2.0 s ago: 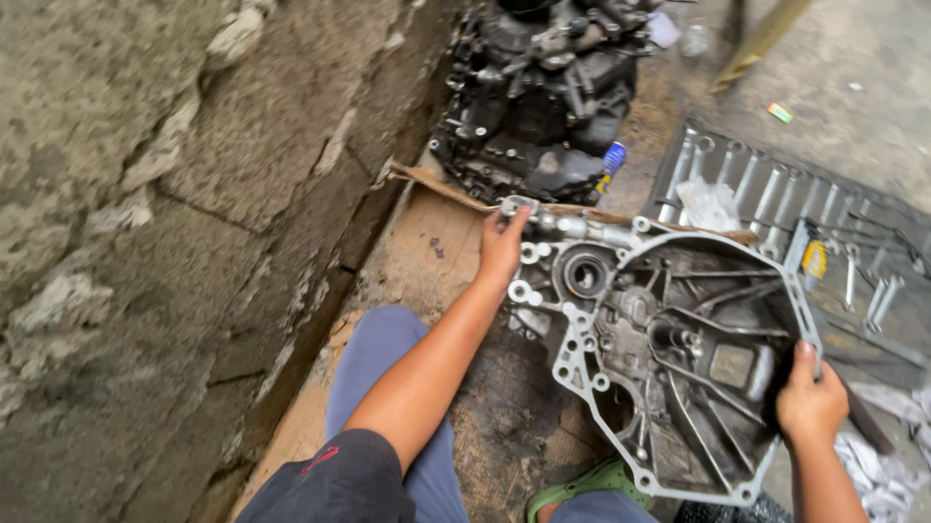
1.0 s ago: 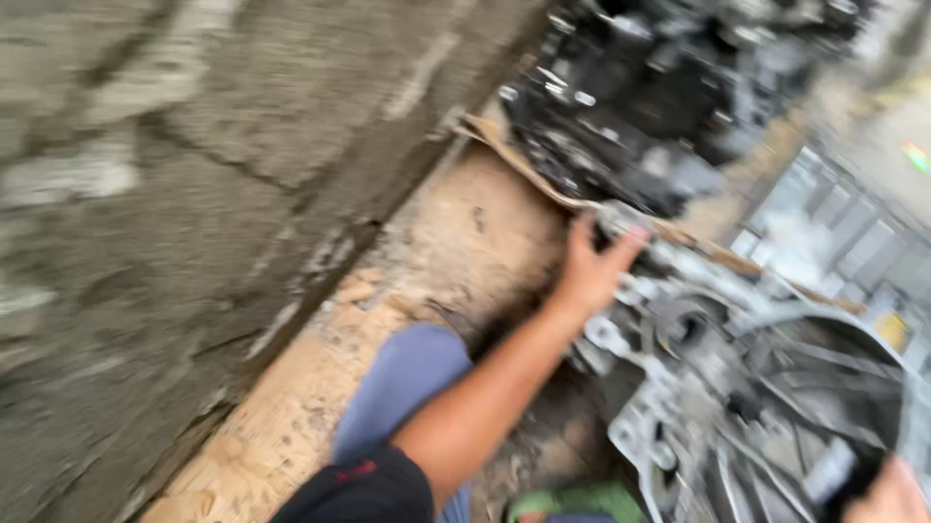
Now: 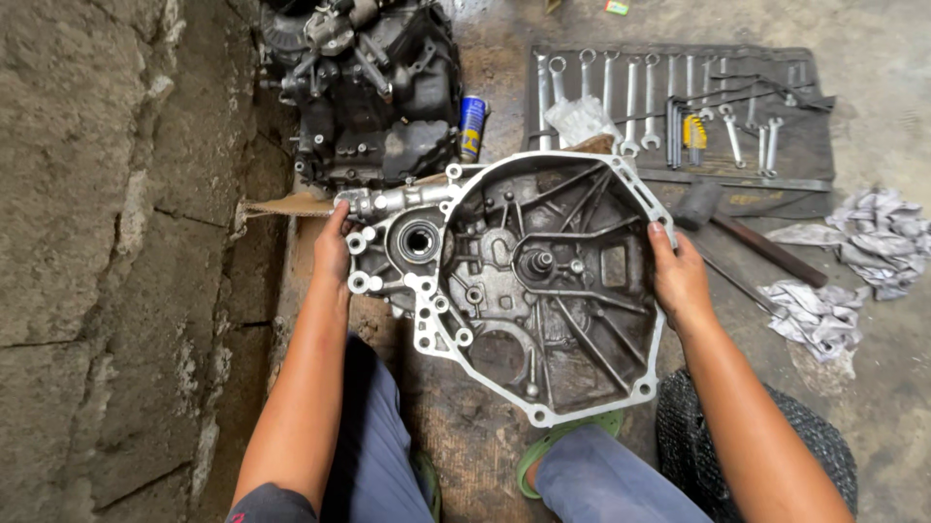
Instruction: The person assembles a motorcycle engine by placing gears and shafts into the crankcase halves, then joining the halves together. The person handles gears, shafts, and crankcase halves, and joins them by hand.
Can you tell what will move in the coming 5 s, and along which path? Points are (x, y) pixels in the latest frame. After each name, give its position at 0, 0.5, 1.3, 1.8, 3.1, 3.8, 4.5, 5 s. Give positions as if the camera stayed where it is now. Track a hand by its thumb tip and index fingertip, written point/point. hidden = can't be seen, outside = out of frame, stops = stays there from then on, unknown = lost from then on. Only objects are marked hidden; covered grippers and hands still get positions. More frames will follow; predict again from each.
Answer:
silver aluminium gearbox casing: (509, 279) (509, 280) (510, 280) (512, 282) (515, 282) (530, 285) (557, 272) (564, 264)
left hand: (341, 203)/(361, 210) (335, 210)/(349, 212) (345, 182)/(355, 182) (338, 205)/(352, 213) (335, 217)/(351, 226) (347, 234)/(360, 231) (358, 240)/(408, 232) (361, 234)/(415, 229)
right hand: (655, 227)/(653, 232) (659, 229)/(635, 229) (676, 257)/(641, 264) (672, 234)/(640, 244) (672, 234)/(646, 241) (677, 222)/(649, 234) (685, 207)/(658, 219) (685, 208)/(663, 222)

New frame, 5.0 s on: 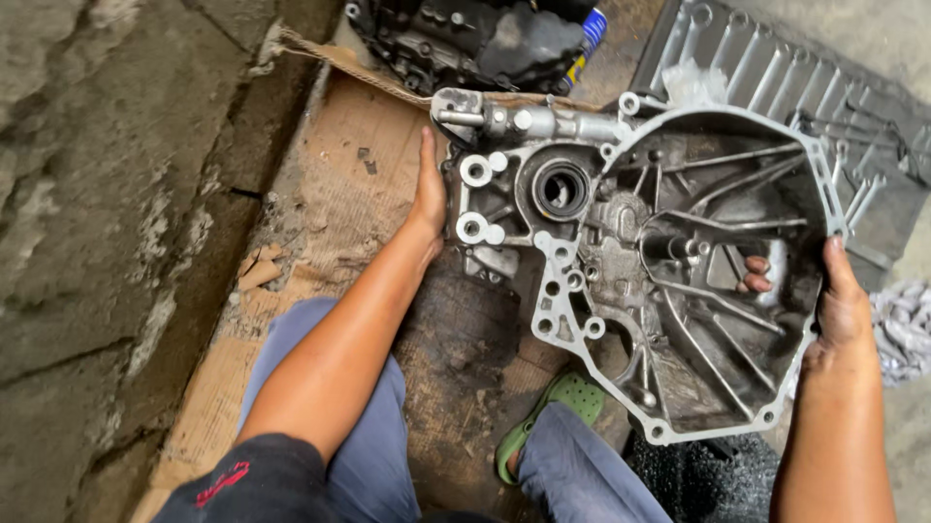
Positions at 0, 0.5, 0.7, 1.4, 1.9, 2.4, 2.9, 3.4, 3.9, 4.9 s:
silver aluminium gearbox casing: (655, 259) (633, 273) (626, 263) (620, 266) (602, 255) (597, 256) (604, 253) (594, 251) (594, 250) (614, 257)
left hand: (425, 126)/(483, 144) (437, 117)/(497, 142) (440, 116)/(500, 144) (443, 121)/(495, 145) (430, 133)/(465, 147) (428, 120)/(460, 140) (427, 115)/(466, 135) (434, 117)/(463, 126) (440, 125)/(461, 130) (434, 126)/(466, 137)
right hand: (828, 249)/(774, 250) (825, 277)/(768, 273) (823, 288)/(767, 282) (816, 285)/(761, 279) (812, 278)/(758, 277) (808, 277)/(755, 273) (802, 278)/(750, 277) (794, 278)/(759, 260) (794, 274)/(755, 259) (807, 276)/(755, 270)

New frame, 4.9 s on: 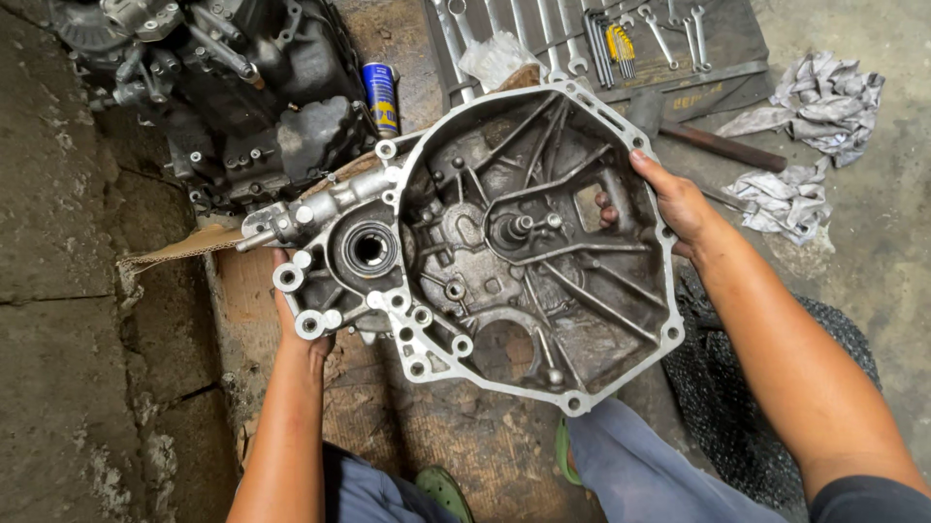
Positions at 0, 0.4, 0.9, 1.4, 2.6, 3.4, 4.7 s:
silver aluminium gearbox casing: (487, 247) (500, 242) (509, 234) (506, 180) (469, 160) (475, 151) (470, 151)
left hand: (276, 253)/(314, 241) (307, 270)/(334, 258) (324, 249)/(347, 246) (334, 186)/(371, 186) (332, 126)/(361, 158) (336, 114)/(360, 153) (340, 116)/(373, 150)
right hand: (637, 153)/(606, 175) (634, 137)/(603, 162) (640, 125)/(655, 133) (630, 86)/(662, 99) (463, 203)/(457, 114) (464, 189)/(465, 100) (470, 141)/(511, 79)

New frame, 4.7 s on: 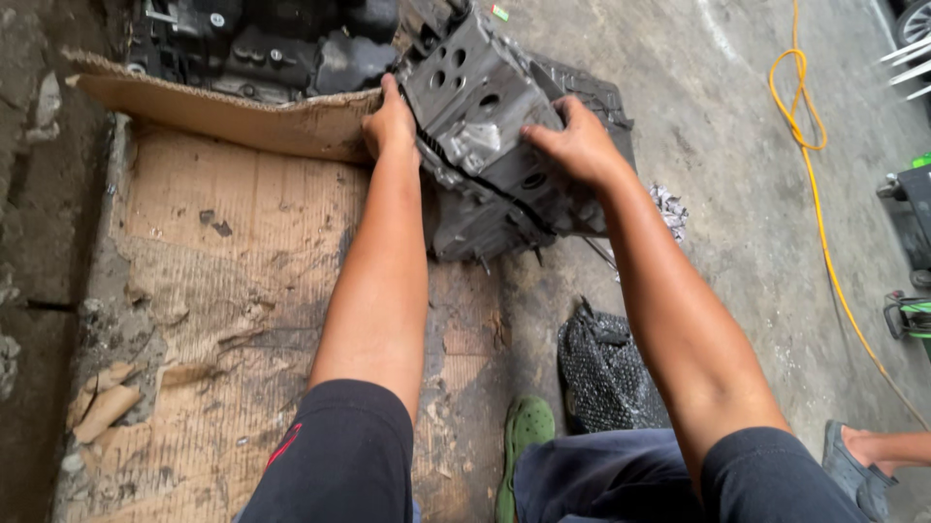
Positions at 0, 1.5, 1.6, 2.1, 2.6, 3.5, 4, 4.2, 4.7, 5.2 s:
silver aluminium gearbox casing: (495, 145) (513, 152) (515, 154) (499, 164) (490, 250) (478, 280) (494, 295) (495, 304) (500, 298) (466, 415)
left hand: (388, 66)/(382, 116) (351, 70)/(368, 92) (347, 69)/(365, 94) (285, 186)/(315, 165) (360, 344)/(388, 310) (319, 389)/(337, 353) (329, 415)/(342, 377) (353, 438)/(365, 400) (395, 462)/(400, 424) outside
right hand: (521, 129)/(554, 103) (507, 129)/(546, 104) (509, 133)/(545, 113) (502, 222)/(521, 172) (548, 351)/(522, 295) (554, 135)/(531, 164) (486, 150)/(477, 179) (474, 165)/(469, 195) (449, 168)/(450, 200) (416, 259)/(421, 291)

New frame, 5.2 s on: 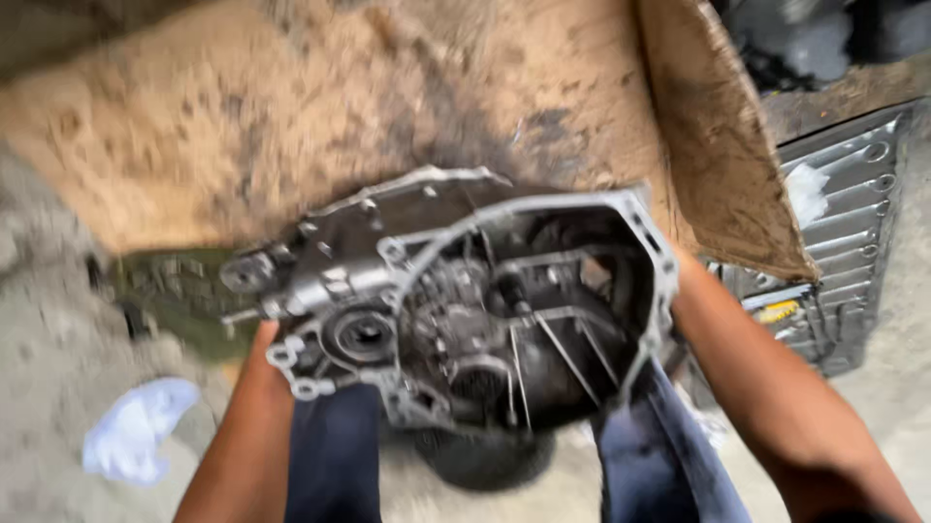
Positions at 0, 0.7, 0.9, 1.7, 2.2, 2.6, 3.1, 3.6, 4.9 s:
silver aluminium gearbox casing: (465, 305) (424, 306) (418, 288) (405, 255) (404, 261) (417, 267) (419, 265) (421, 261) (430, 289)
left hand: (292, 258)/(329, 247) (253, 256)/(284, 241) (229, 240)/(261, 221) (188, 252)/(218, 220) (180, 273)/(206, 240) (181, 265)/(205, 233) (191, 268)/(216, 239) (196, 272)/(219, 245) (215, 235)/(245, 206)
right hand: (607, 206)/(572, 222) (533, 185)/(508, 205) (523, 171)/(497, 187) (546, 195)/(594, 140) (548, 193)/(597, 147) (567, 193)/(614, 154) (568, 191)/(613, 156) (569, 184)/(609, 150) (485, 436)/(514, 404)

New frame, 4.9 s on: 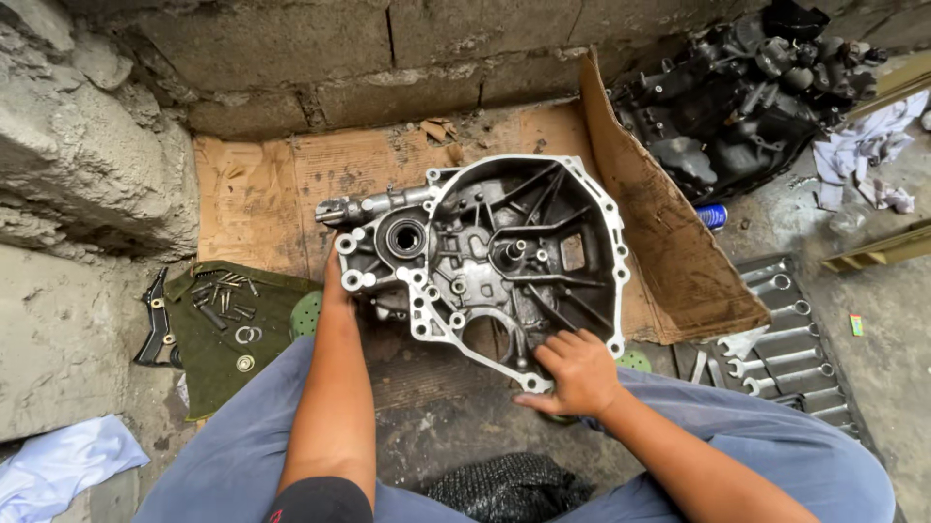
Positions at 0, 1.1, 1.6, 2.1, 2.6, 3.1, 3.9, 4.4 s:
silver aluminium gearbox casing: (484, 264) (502, 194) (509, 186) (471, 175) (447, 175) (409, 190) (370, 227) (372, 215)
left hand: (334, 225)/(358, 219) (372, 148)/(400, 160) (391, 137)/(424, 160) (346, 159)/(387, 165) (328, 184)/(372, 203) (310, 256)/(356, 244) (314, 305)/(346, 287) (292, 309)/(316, 324)
right hand: (518, 394)/(546, 356) (558, 248)/(578, 230) (565, 185)/(584, 208) (518, 140)/(531, 146) (491, 115)/(503, 119) (424, 123)/(438, 117) (321, 185)/(339, 173) (310, 185)/(327, 173)

